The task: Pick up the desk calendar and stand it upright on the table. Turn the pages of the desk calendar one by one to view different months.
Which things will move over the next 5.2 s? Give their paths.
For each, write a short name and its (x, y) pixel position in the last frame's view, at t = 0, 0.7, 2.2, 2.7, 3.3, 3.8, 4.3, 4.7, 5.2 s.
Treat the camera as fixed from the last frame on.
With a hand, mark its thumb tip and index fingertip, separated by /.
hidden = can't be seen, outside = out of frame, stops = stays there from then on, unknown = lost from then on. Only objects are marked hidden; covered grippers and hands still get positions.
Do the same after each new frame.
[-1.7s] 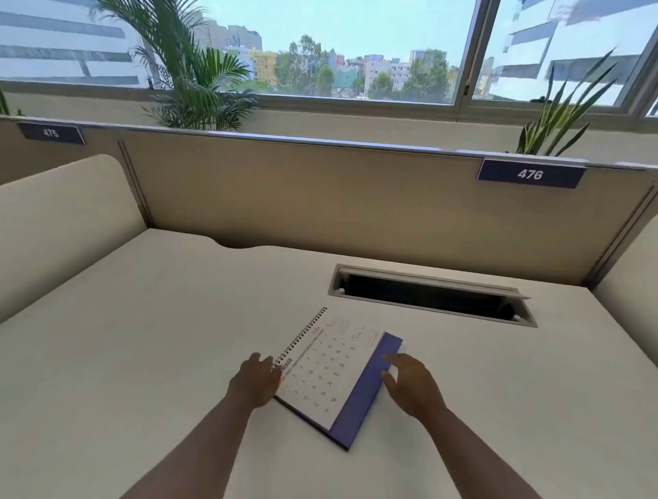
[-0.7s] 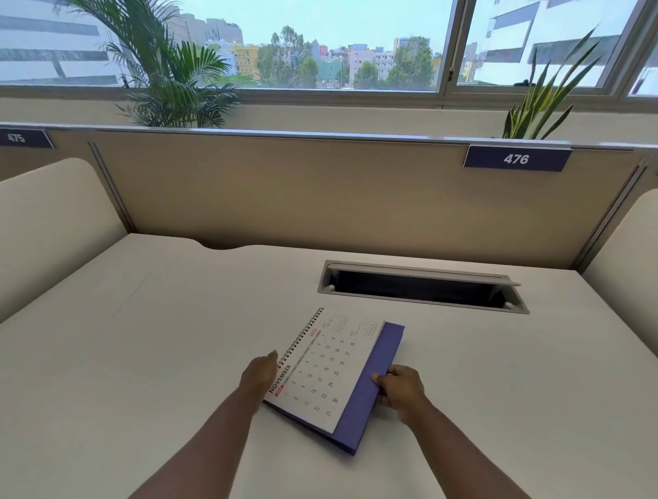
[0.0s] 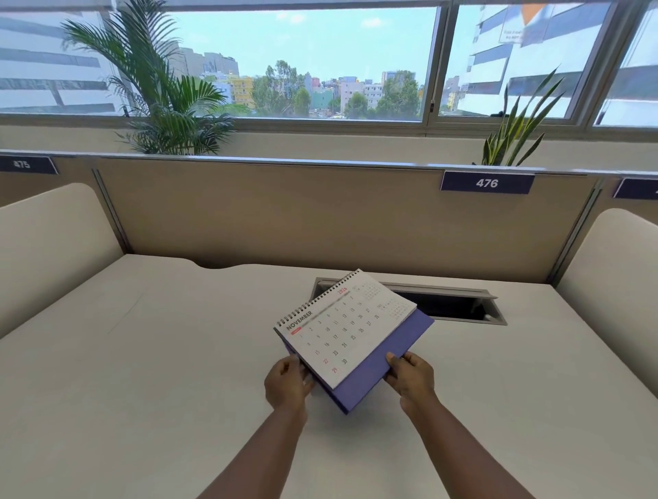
spiral-bound desk calendar with blue base: (352, 337) (358, 336) (389, 379) (389, 380) (390, 384) (389, 386) (388, 391) (388, 393) (388, 385)
left hand: (297, 359)/(302, 362) (302, 333)/(309, 333) (324, 319)/(325, 340) (326, 318)/(323, 335) (325, 319)/(321, 336) (328, 320)/(322, 339) (312, 315)/(322, 341) (306, 309)/(323, 344) (322, 331)/(320, 342)
right hand: (386, 359)/(386, 355) (406, 348)/(462, 333) (440, 384)/(460, 385) (441, 386)/(462, 400) (450, 409)/(471, 415) (449, 409)/(471, 406) (472, 353)/(440, 363) (504, 305)/(431, 309) (468, 319)/(439, 322)

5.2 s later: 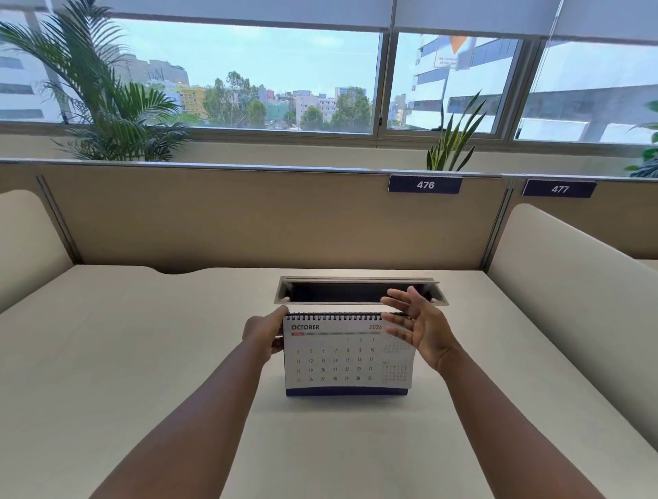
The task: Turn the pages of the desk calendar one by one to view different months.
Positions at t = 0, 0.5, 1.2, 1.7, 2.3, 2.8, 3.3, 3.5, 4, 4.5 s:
left hand: (289, 314)/(287, 325) (291, 310)/(283, 324) (291, 312)/(284, 325) (284, 303)/(291, 325) (271, 306)/(291, 326) (294, 305)/(290, 323) stops
right hand: (408, 288)/(386, 294) (411, 359)/(412, 353) (406, 363)/(420, 364) (400, 347)/(388, 356) (447, 288)/(383, 290) (409, 309)/(395, 313) (407, 360)/(409, 352) (403, 356)/(412, 356) (406, 358)/(418, 361) (403, 342)/(395, 354)

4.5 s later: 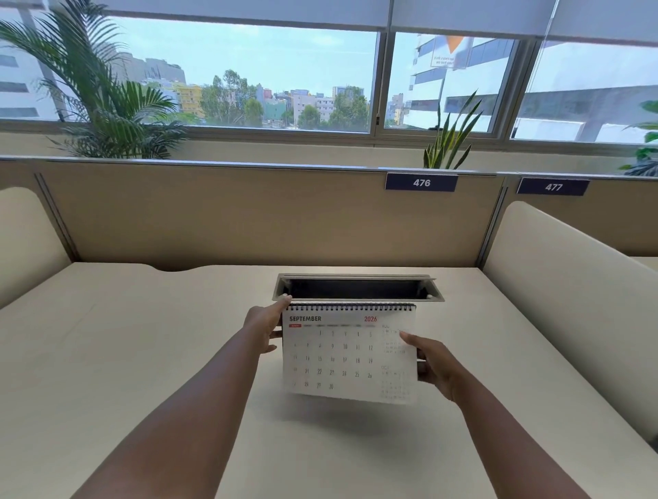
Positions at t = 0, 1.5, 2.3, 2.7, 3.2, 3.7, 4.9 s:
left hand: (291, 299)/(289, 319) (293, 297)/(288, 317) (294, 299)/(289, 320) (294, 300)/(288, 321) (276, 295)/(290, 324) (281, 285)/(292, 322) (295, 297)/(289, 317)
right hand: (399, 334)/(392, 347) (408, 341)/(411, 336) (413, 343)/(411, 342) (410, 342)/(415, 348) (438, 287)/(385, 305) (430, 283)/(387, 288) (399, 351)/(408, 356)

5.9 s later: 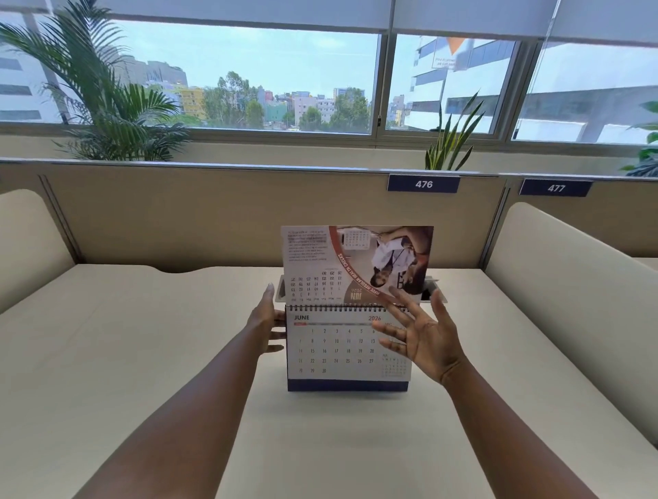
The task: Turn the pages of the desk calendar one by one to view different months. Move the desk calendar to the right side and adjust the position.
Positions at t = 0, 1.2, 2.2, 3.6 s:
spiral-bound desk calendar with blue base: (350, 349) (351, 350) (382, 337) (408, 331)
left hand: (271, 287)/(294, 319) (290, 304)/(290, 321) (344, 295)/(340, 305) (357, 357)/(355, 336)
right hand: (433, 288)/(390, 285) (405, 322)/(405, 312) (427, 342)/(431, 332) (434, 362)/(442, 349)

